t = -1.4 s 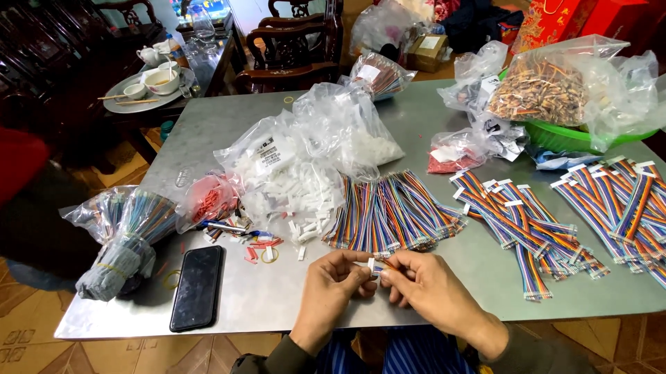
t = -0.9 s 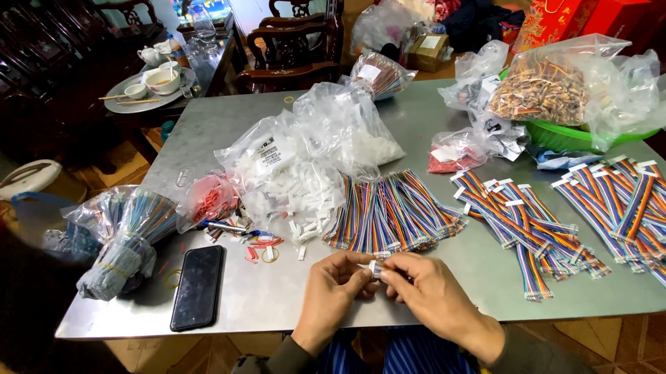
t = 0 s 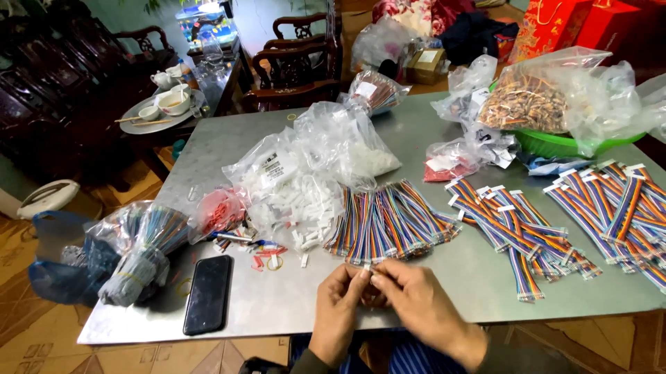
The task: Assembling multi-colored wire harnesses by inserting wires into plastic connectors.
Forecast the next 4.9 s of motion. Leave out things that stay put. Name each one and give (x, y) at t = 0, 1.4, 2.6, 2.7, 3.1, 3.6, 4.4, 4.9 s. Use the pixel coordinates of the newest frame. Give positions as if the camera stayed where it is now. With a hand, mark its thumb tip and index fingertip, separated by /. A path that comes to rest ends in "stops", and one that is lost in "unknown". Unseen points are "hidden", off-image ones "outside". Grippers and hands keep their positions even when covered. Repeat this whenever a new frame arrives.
rainbow ribbon cable with white connector: (375, 272) (409, 278) (388, 332) (389, 332) (403, 324) (422, 321) (417, 323) (415, 323)
left hand: (367, 272)/(367, 286) (420, 323)/(414, 334) (377, 279)/(372, 282) (375, 277)/(371, 283) (376, 278)/(372, 286) (372, 280)/(373, 275) stops
right hand: (370, 280)/(380, 294) (412, 248)/(408, 249) (374, 292)/(380, 302) (373, 290)/(378, 301) (378, 286)/(378, 292) (391, 272)/(390, 280) (387, 279)/(392, 292) (388, 281)/(390, 291)

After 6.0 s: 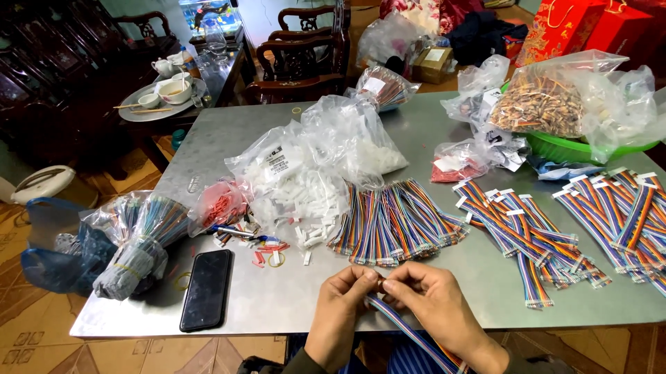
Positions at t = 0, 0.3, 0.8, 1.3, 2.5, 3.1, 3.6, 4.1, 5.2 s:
rainbow ribbon cable with white connector: (413, 332) (408, 290) (376, 259) (375, 257) (414, 283) (392, 333) (398, 338) (410, 334) (394, 272)
left hand: (376, 273)/(377, 283) (428, 324)/(424, 304) (393, 288)/(389, 293) (396, 296)/(374, 273) (423, 341)/(410, 280) (383, 278)/(381, 283) (377, 276)/(374, 288) (372, 269)/(376, 289) (417, 309)/(413, 317)
right hand: (384, 284)/(384, 291) (416, 255)/(416, 257) (390, 273)/(389, 286) (386, 287)/(391, 291) (419, 247)/(417, 253) (384, 291)/(389, 299) (381, 295)/(386, 303) (385, 286)/(387, 298) (430, 242)/(406, 257)

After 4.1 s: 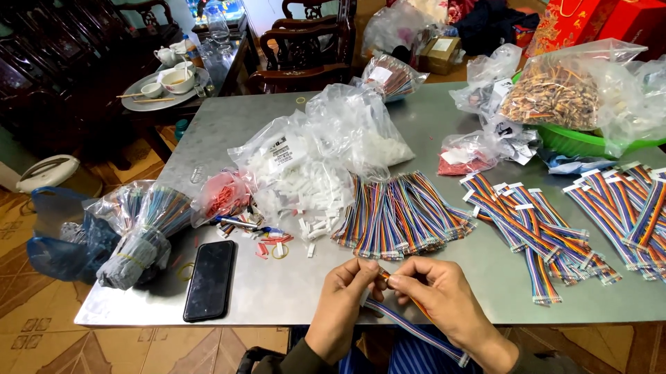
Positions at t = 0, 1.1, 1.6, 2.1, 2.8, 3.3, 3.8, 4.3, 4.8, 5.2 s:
rainbow ribbon cable with white connector: (414, 327) (399, 265) (380, 253) (380, 252) (401, 258) (418, 275) (413, 301) (401, 327) (405, 324) (428, 314)
left hand: (376, 262)/(380, 282) (421, 302)/(418, 311) (400, 285)/(390, 295) (400, 283)/(395, 292) (412, 299)/(389, 310) (427, 324)/(415, 329) (411, 300)/(394, 268) (387, 273)/(385, 278) (384, 270)/(379, 281) (383, 278)/(393, 273)
right hand: (390, 279)/(391, 291) (436, 236)/(411, 250) (393, 275)/(395, 283) (395, 273)/(396, 280) (406, 259)/(408, 264) (426, 240)/(425, 246) (414, 253)/(410, 260) (389, 284)/(397, 296) (387, 282)/(386, 293) (408, 262)/(410, 270)

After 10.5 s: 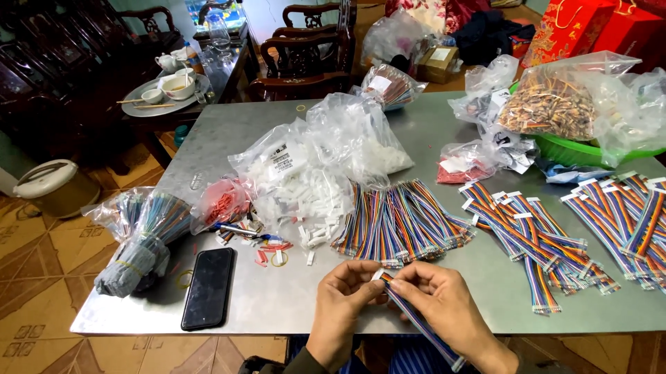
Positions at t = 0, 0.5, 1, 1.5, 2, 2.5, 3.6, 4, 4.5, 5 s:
rainbow ribbon cable with white connector: (419, 322) (407, 331) (408, 333) (410, 338) (421, 328) (402, 307) (464, 331) (545, 270) (533, 272) (533, 272)
rainbow ribbon cable: hidden hidden hidden hidden hidden hidden hidden hidden (438, 219) (396, 275)
left hand: (383, 282)/(377, 270) (381, 282)/(376, 273) (386, 284)/(382, 277) (390, 291)/(385, 283) (383, 283)/(380, 274) (386, 287)/(381, 281) (380, 278)/(372, 261) (384, 277)/(384, 275) (384, 280)/(385, 278) (396, 307)/(389, 312)
right hand: (391, 284)/(391, 292) (387, 289)/(390, 299) (389, 294)/(395, 303) (388, 295)/(398, 305) (390, 288)/(391, 292) (389, 286)/(391, 296) (410, 269)/(410, 281) (458, 219)/(471, 222) (452, 232)/(443, 221) (395, 299)/(399, 306)

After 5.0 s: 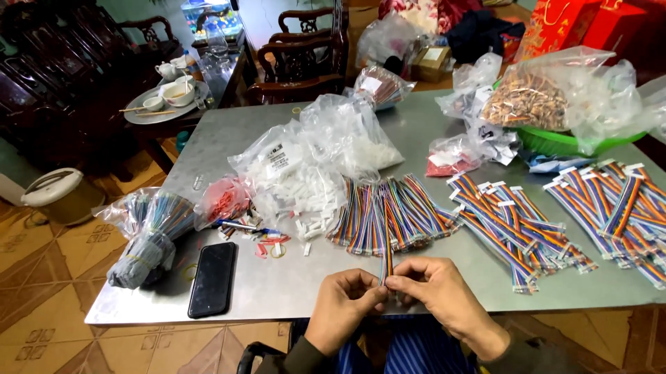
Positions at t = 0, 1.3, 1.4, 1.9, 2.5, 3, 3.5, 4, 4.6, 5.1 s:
rainbow ribbon cable: (387, 260) (404, 268) (407, 268) (428, 274) (408, 325) (405, 335) (416, 327) (422, 308) (411, 282) (406, 279)
small white plastic connector: (307, 249) (307, 249) (307, 249) (307, 249) (307, 249) (307, 249) (307, 249) (307, 249) (371, 265) (381, 269)
left hand: (387, 289)/(381, 294) (390, 305)/(386, 310) (393, 305)/(387, 311) (406, 315)/(398, 322) (397, 288)/(393, 285) (398, 291)/(390, 297) (385, 281)/(382, 291) (319, 255)/(300, 247) (366, 264)/(371, 266) (377, 266)/(383, 261)
right hand: (386, 281)/(390, 288) (385, 297)/(381, 290) (387, 292)/(386, 292) (423, 253)/(430, 252) (390, 291)/(403, 299) (386, 299)/(405, 310) (384, 298)/(391, 306) (392, 281)/(396, 291) (397, 277)/(399, 288) (393, 279)/(390, 287)

